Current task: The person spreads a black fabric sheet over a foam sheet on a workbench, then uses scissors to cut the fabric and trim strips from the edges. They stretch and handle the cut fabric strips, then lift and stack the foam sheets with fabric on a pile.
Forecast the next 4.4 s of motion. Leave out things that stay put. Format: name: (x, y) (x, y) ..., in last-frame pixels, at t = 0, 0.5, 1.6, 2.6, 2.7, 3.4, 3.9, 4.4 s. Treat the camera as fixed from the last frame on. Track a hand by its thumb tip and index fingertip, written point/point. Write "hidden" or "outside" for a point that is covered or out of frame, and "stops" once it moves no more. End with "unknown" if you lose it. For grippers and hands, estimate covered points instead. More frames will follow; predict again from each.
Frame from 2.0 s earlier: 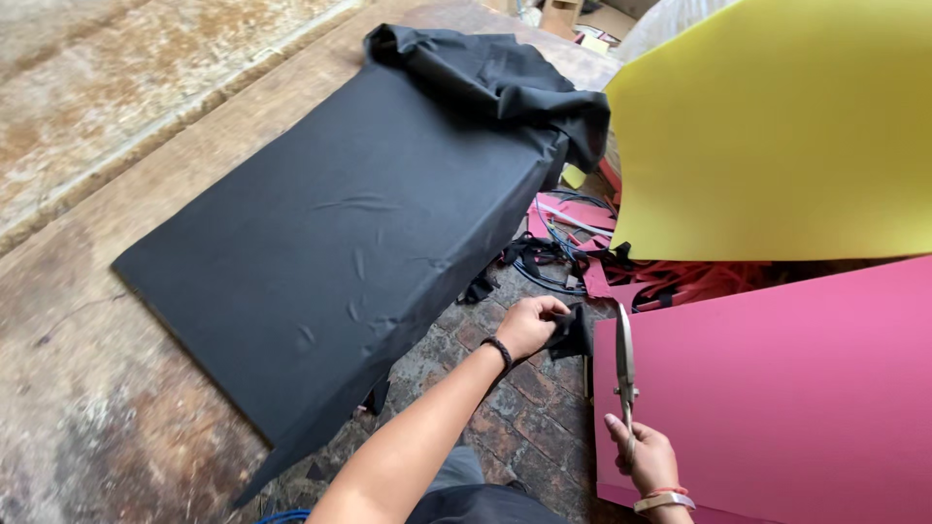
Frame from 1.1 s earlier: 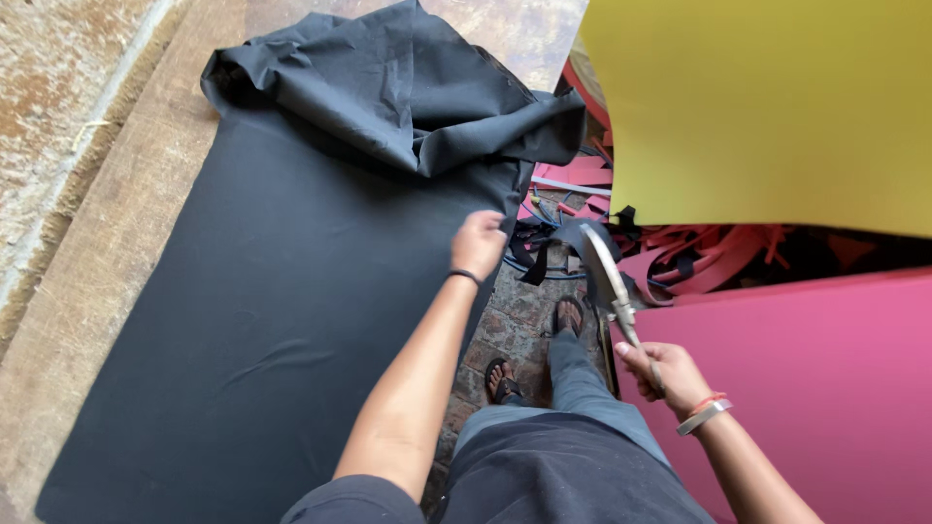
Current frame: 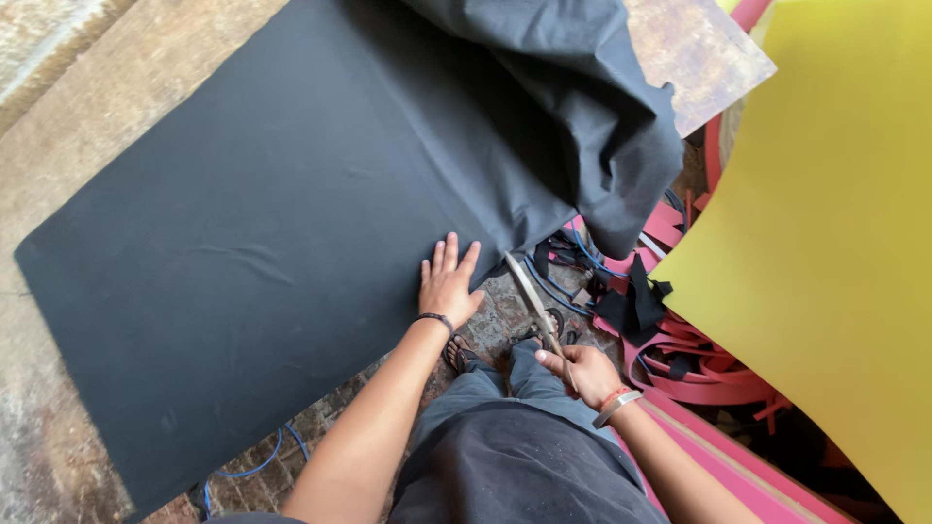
large metal scissors: (543, 322) (544, 299) (475, 206) (368, 26) (387, 30) (498, 48) (539, 152) (513, 198)
large crumpled black fabric: (590, 95) (590, 95) (525, 31) stops
left hand: (481, 294)/(475, 242) (471, 295)/(471, 245) (549, 153)/(542, 104) (346, 122)/(314, 98) (346, 121)/(314, 97) (381, 201)/(350, 180) (488, 234)/(504, 244) (490, 237)/(496, 241)
right hand: (540, 355)/(556, 379) (536, 336)/(563, 344) (487, 251)/(512, 259) (369, 55)/(403, 62) (387, 60)/(420, 64) (508, 77)/(532, 88) (572, 157)/(590, 146) (548, 198)/(562, 187)

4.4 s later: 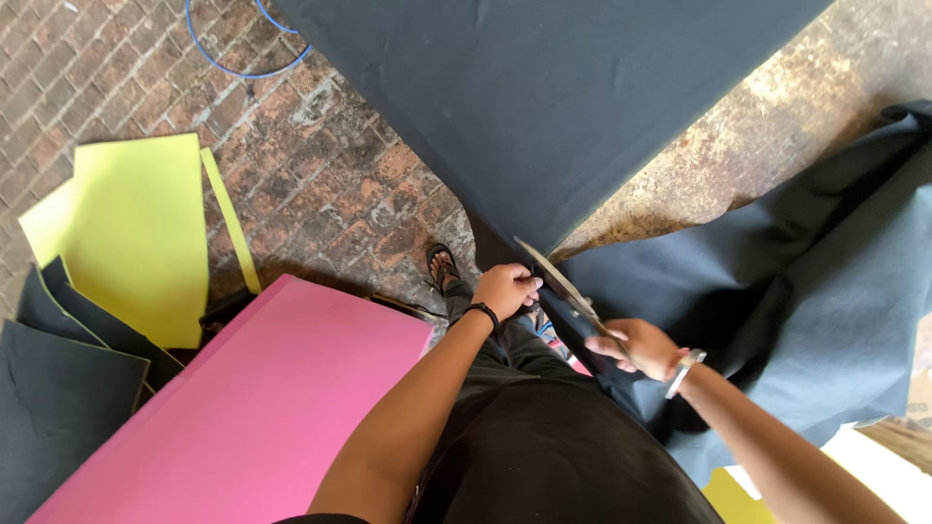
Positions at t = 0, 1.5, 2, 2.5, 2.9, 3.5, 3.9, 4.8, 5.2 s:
large metal scissors: (581, 303) (437, 146) (412, 123) (305, 11) outside (352, 11) (390, 50) (395, 16) (287, 132)
foam sheet covered in black fabric: (546, 80) (546, 80) (546, 80) (546, 80) (546, 80) (559, 55) (557, 54) (606, 32) (606, 77)
left hand: (538, 281)/(534, 286) (391, 167)/(386, 178) (381, 115)/(380, 117) (363, 143)/(362, 145) (360, 147)/(366, 150) outside outside (325, 30)/(323, 33) (281, 48)/(284, 60)
right hand: (584, 342)/(597, 350) (439, 173)/(459, 192) (412, 151)/(431, 172) (305, 34)/(332, 57) outside/(273, 1) (326, 36)/(324, 66) (359, 71)/(350, 100) (360, 34)/(353, 68) (244, 144)/(249, 173)

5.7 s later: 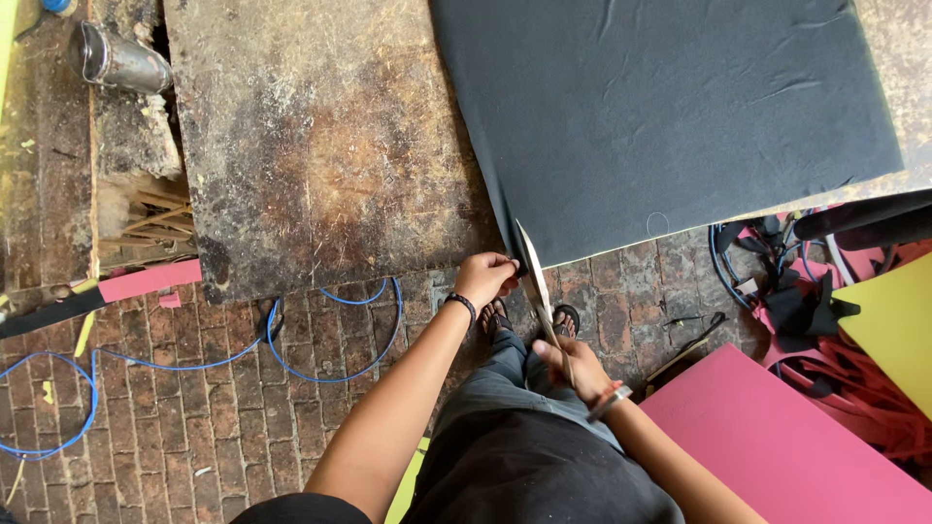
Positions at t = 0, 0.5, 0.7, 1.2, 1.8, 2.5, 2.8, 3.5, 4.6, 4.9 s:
large metal scissors: (542, 309) (509, 214) (491, 154) (465, 89) (470, 98) outside outside (416, 168) (336, 161) (324, 174)
long black fabric strip: (502, 233) (494, 231) (486, 222) (473, 184) (470, 152) (422, 24) (391, 3) (293, 63) (152, 239) (97, 222)
left hand: (516, 264)/(516, 271) (495, 268)/(490, 270) (489, 277)/(484, 281) (453, 186)/(451, 186) (447, 43)/(447, 59) (430, 55)/(426, 66) (390, 57)/(391, 67) (277, 82)/(280, 65) (109, 278)/(96, 242) (58, 235)/(60, 225)
right hand: (540, 344)/(548, 363) (507, 233)/(516, 261) (486, 171)/(497, 200) (458, 106)/(471, 136) (468, 118)/(482, 147) outside outside (410, 199)/(434, 220) (331, 199)/(354, 205) (338, 212)/(346, 188)

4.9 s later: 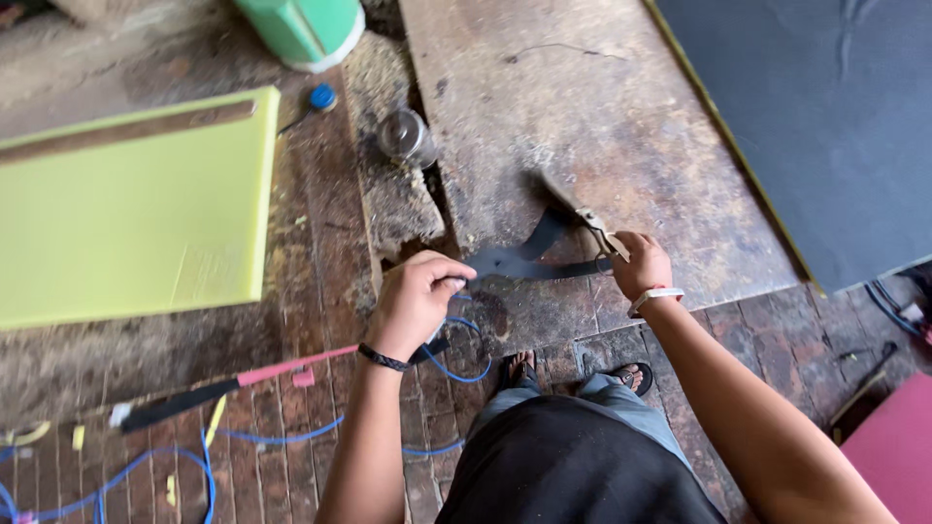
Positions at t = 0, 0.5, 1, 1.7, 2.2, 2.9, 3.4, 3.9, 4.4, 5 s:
long black fabric strip: (502, 263) (693, 344) (885, 492) outside outside outside outside outside outside outside
left hand: (460, 280)/(469, 269) (692, 309)/(698, 307) (903, 432)/(902, 431) outside outside outside outside outside outside outside
right hand: (607, 253)/(609, 231) (694, 372)/(676, 368) outside outside outside outside outside outside outside outside

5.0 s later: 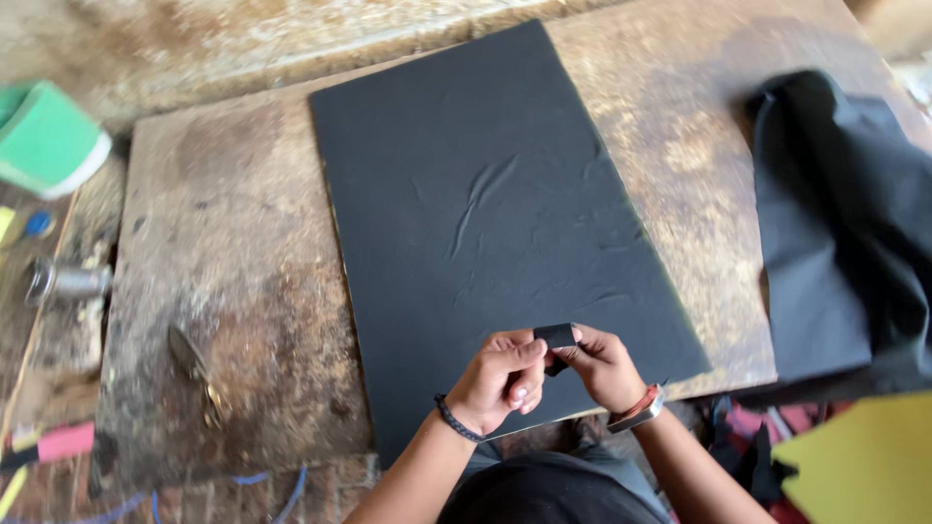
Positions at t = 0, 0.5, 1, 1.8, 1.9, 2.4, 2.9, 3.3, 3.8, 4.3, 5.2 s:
long black fabric strip: (555, 339) (573, 322) (494, 370) (433, 402) (423, 387) (473, 385) (445, 365) (322, 381) (238, 408) (211, 350) (209, 364)
left hand: (542, 341)/(570, 348) (567, 358)/(564, 353) (491, 403)/(511, 390) (419, 423)/(427, 433) (420, 434)/(428, 449) (423, 430)/(441, 442) (383, 440)/(397, 439) (206, 500)/(223, 488) (119, 484)/(127, 463) (101, 425)/(112, 409) (121, 373)/(124, 360)
right hand: (556, 345)/(543, 345) (606, 302)/(564, 305) (498, 382)/(474, 379) (451, 453)/(419, 417) (450, 463)/(410, 420) (514, 387)/(466, 373) (499, 329)/(475, 315) (407, 312)/(387, 301) (320, 337)/(310, 332) (279, 330)/(261, 275) (248, 364)/(249, 357)

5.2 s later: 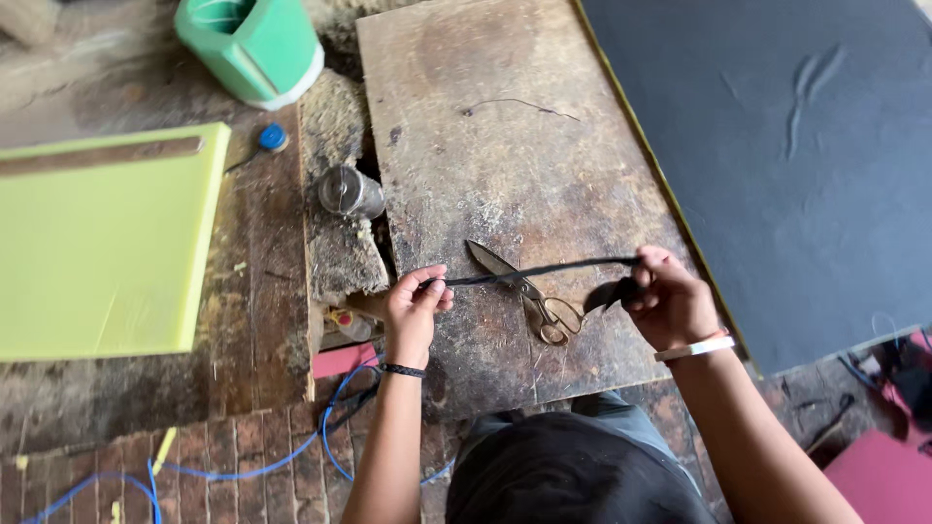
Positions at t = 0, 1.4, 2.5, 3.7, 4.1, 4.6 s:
foam sheet covered in black fabric: (786, 146) (786, 146) (764, 146) (785, 128) (745, 156) (707, 218)
long black fabric strip: (546, 271) (818, 384) (859, 422) stops
left hand: (440, 287)/(440, 274) (779, 353)/(787, 343) (906, 336)/(902, 288) (745, 268)/(705, 263) (643, 275)/(616, 263) (709, 315)/(688, 276)
right hand: (653, 257)/(645, 252) outside outside outside (892, 220)/(863, 235) (793, 369)/(783, 382)

